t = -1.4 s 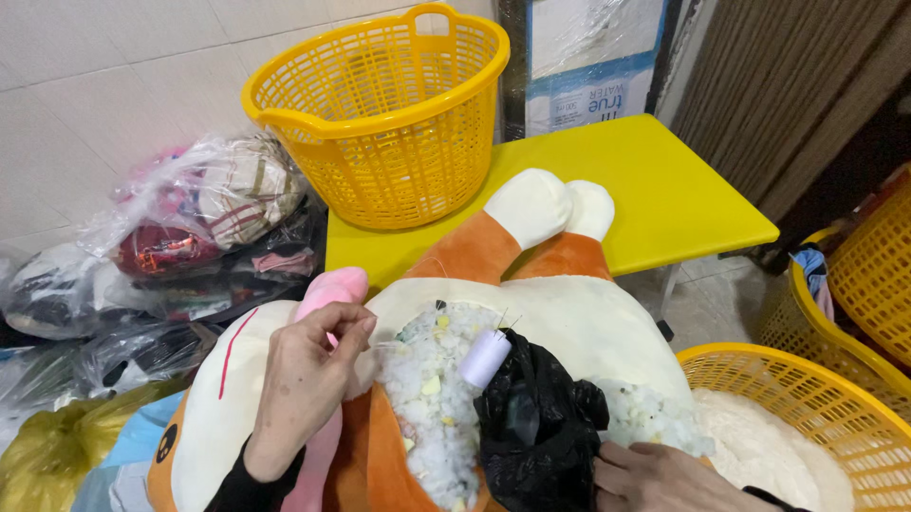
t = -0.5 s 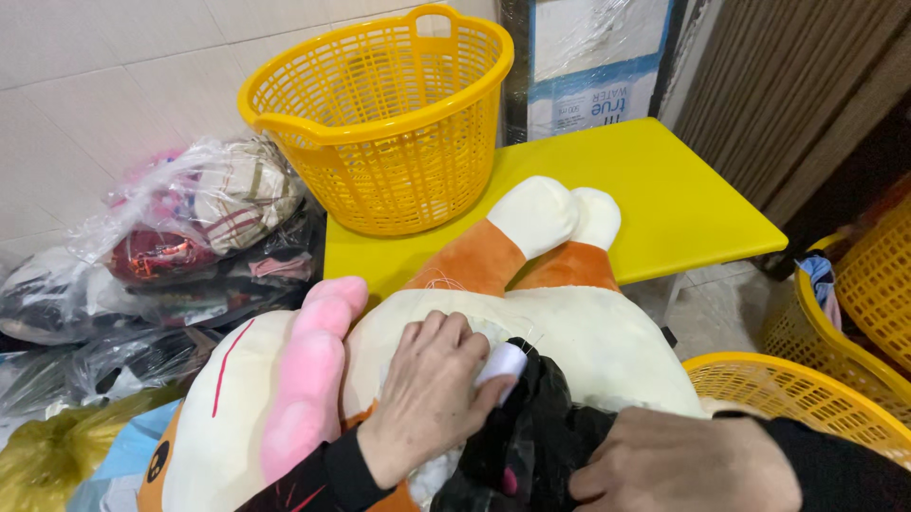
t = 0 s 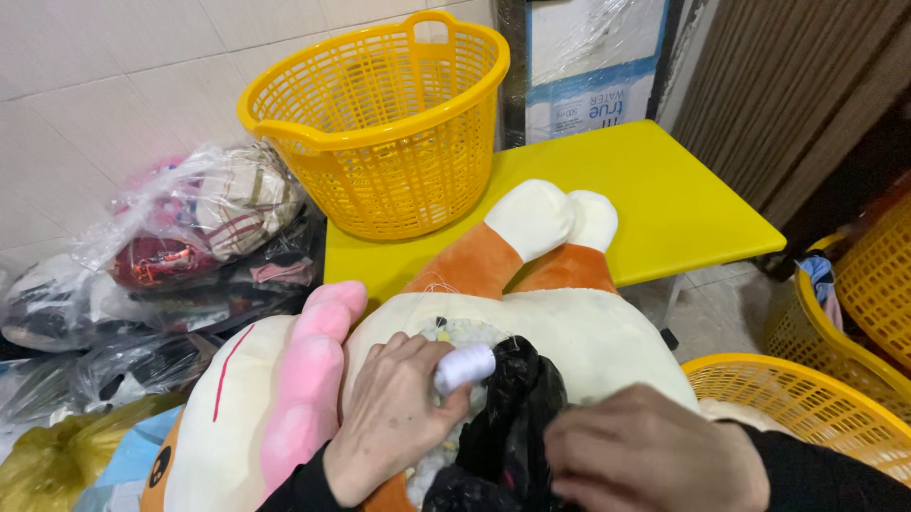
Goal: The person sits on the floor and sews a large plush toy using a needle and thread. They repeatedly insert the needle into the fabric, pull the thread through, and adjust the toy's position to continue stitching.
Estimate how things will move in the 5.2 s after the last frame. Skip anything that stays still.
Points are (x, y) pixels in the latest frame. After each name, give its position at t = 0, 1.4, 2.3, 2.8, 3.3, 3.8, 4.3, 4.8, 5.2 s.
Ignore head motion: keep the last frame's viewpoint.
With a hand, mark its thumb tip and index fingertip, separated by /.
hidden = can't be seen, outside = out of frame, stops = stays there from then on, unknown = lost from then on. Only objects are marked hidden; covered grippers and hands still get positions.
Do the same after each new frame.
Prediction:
white thread spool: (465, 367) (474, 445) stops
black plastic bag: (512, 431) (538, 440) stops
length of white thread: (438, 290) (514, 322) (566, 247) (578, 289) (548, 300) (667, 278) (560, 292) (558, 282) (546, 269)
left hand: (459, 393)/(453, 357) (462, 360)/(459, 340) (423, 235)/(423, 223) (350, 305)/(352, 250) (355, 295)/(347, 273) (599, 297)/(599, 310) (552, 251)/(587, 278) (570, 223)/(610, 246) (520, 228)/(543, 240)
right hand: (567, 492)/(575, 468) (572, 278)/(568, 280) (783, 241)/(771, 253) (802, 255)/(788, 261) (737, 242)/(731, 248) (786, 240)/(777, 242) (631, 287)/(645, 250) (606, 276)/(571, 250) (610, 240)/(605, 238)

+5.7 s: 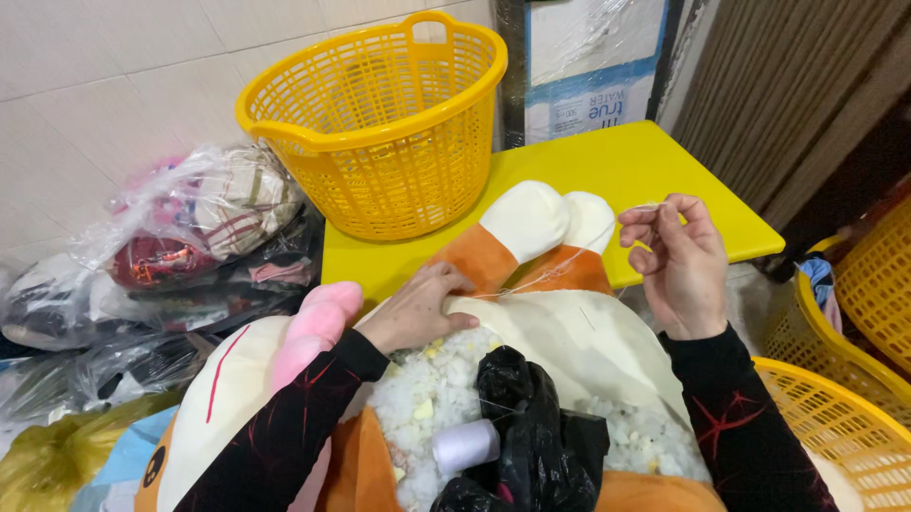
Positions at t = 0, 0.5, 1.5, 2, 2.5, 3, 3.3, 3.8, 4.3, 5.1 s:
length of white thread: (552, 270) (625, 286) (480, 295) (464, 299) (463, 309) (464, 307) (459, 304) (448, 301) (449, 293) (458, 292)
left hand: (472, 321)/(467, 290) (509, 302)/(506, 278) (459, 316)/(470, 302) (445, 313)/(448, 306) (439, 314)/(439, 308) (437, 313)/(439, 311) (427, 309)/(431, 306) (400, 295)/(403, 295) (389, 283)/(395, 283) (368, 287)/(381, 290)
right hand: (672, 204)/(666, 208) (702, 192)/(693, 197) (508, 293)/(506, 303) (487, 305)/(484, 313) (490, 304)/(489, 316) (494, 306)/(491, 318) (495, 311)/(492, 322) (498, 306)/(497, 318) (505, 302)/(506, 313) (525, 287)/(525, 297)

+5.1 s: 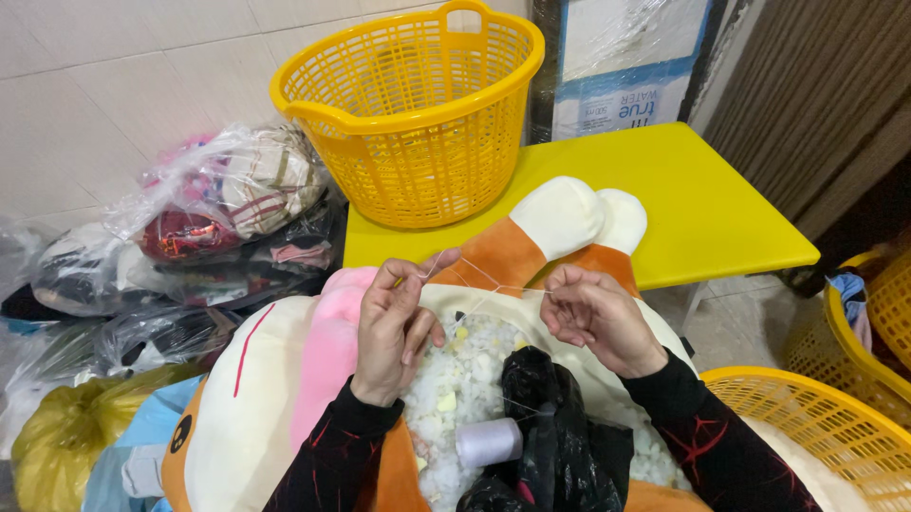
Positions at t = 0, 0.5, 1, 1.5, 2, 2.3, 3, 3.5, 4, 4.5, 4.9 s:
length of white thread: (495, 287) (501, 280) (519, 264) (509, 257) (497, 249) (474, 279) (427, 321) (446, 340) (451, 325) (452, 336) (475, 321)
left hand: (407, 276)/(419, 279) (417, 299)/(427, 308) (390, 304)/(415, 259) (331, 284)/(368, 228) (291, 297)/(323, 231) (223, 296)/(259, 247) (286, 253)/(364, 216) (379, 288)/(455, 242) (405, 265)/(455, 277) (374, 251)/(421, 234) (401, 261)/(433, 275)
right hand: (562, 286)/(562, 297) (580, 275)/(572, 280) (614, 260)/(597, 266) (628, 256)/(613, 260) (656, 243)/(642, 248) (667, 242)/(654, 244) (581, 287)/(583, 247) (455, 359)/(453, 342) (474, 329)/(466, 342) (479, 352)/(463, 340) (501, 326)/(497, 303)

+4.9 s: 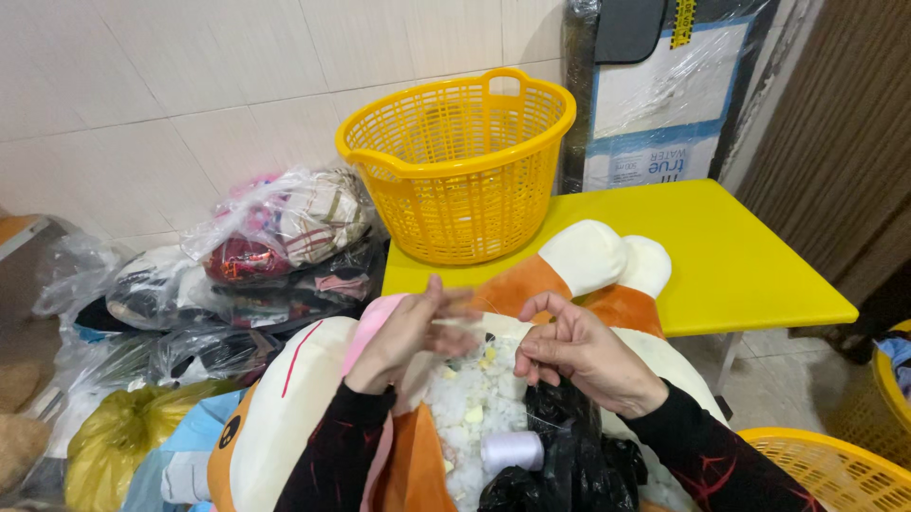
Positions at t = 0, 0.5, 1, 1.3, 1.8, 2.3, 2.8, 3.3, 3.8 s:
length of white thread: (505, 338) (518, 350) (515, 335) (509, 346) (507, 339) (527, 319) (514, 336) (514, 343) (515, 344)
left hand: (442, 280)/(469, 297) (525, 363)/(538, 348) (490, 333)/(495, 336) (484, 329)/(492, 330) (484, 328)/(491, 328) (485, 329)/(490, 331) (492, 334)/(497, 338) (502, 338)/(508, 343) (504, 339)/(510, 344)
right hand: (529, 343)/(526, 323) (525, 343)/(527, 327) (537, 325)/(521, 333) (533, 356)/(519, 350) (536, 346)/(520, 350) (575, 311)/(558, 322) (531, 339)/(531, 335) (514, 354)/(518, 340) (515, 359)/(505, 335)

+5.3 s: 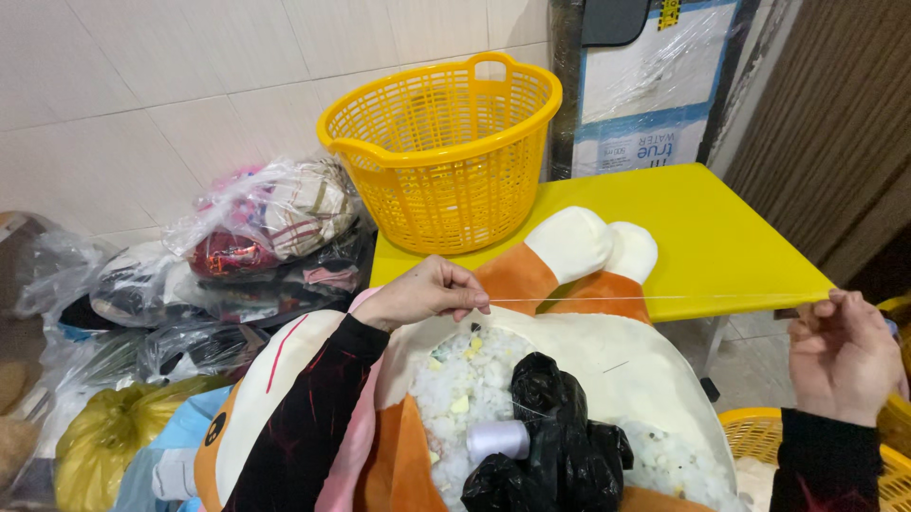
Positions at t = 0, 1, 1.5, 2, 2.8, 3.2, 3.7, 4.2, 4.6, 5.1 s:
length of white thread: (648, 297) (618, 301) (519, 295) (542, 318) (565, 300) (568, 296) (601, 285) (605, 288) (605, 283) (576, 281)
left hand: (484, 303)/(485, 314) (480, 261)/(481, 277) (487, 266)/(537, 281) (500, 285)/(546, 304) (494, 290)/(506, 315) (476, 270)/(495, 296) (484, 307)/(489, 310) (476, 302)/(479, 305) (465, 287)/(473, 293) (436, 252)/(445, 261)
right hand: (851, 306)/(839, 318) (795, 326)/(782, 330) (700, 301)/(715, 265) (564, 311)/(560, 328) (637, 288)/(628, 306) (674, 283)/(665, 301) (742, 265)/(726, 281) (762, 271)/(744, 286) (769, 284)/(749, 299) (755, 297)/(716, 294)

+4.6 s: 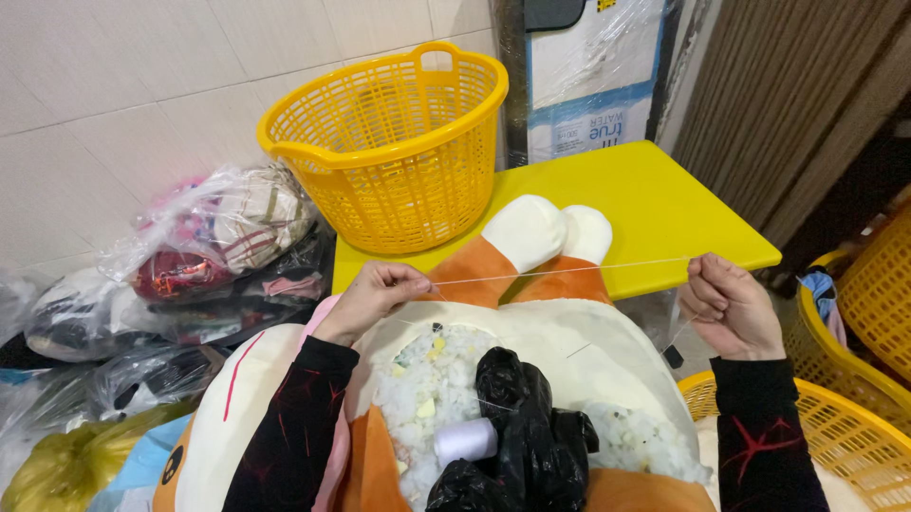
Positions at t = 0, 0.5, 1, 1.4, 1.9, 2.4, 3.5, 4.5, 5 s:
length of white thread: (561, 270) (533, 270) (520, 279) (549, 285) (562, 286) (555, 289) (424, 262) (475, 232) (498, 218)
left hand: (424, 286)/(432, 291) (390, 253)/(401, 262) (387, 251)/(394, 255) (489, 282)/(493, 271) (547, 317)/(553, 308) (524, 309)/(529, 310) (384, 259)/(390, 262) (360, 276)/(366, 283) (326, 263)/(332, 270)
right hand: (714, 258)/(698, 274) (703, 272)/(667, 272) (659, 299)/(655, 298) (598, 287)/(600, 293) (580, 275)/(577, 276) (585, 270)/(582, 274) (476, 294)/(466, 256) (590, 191)/(583, 201) (668, 173)/(661, 183)

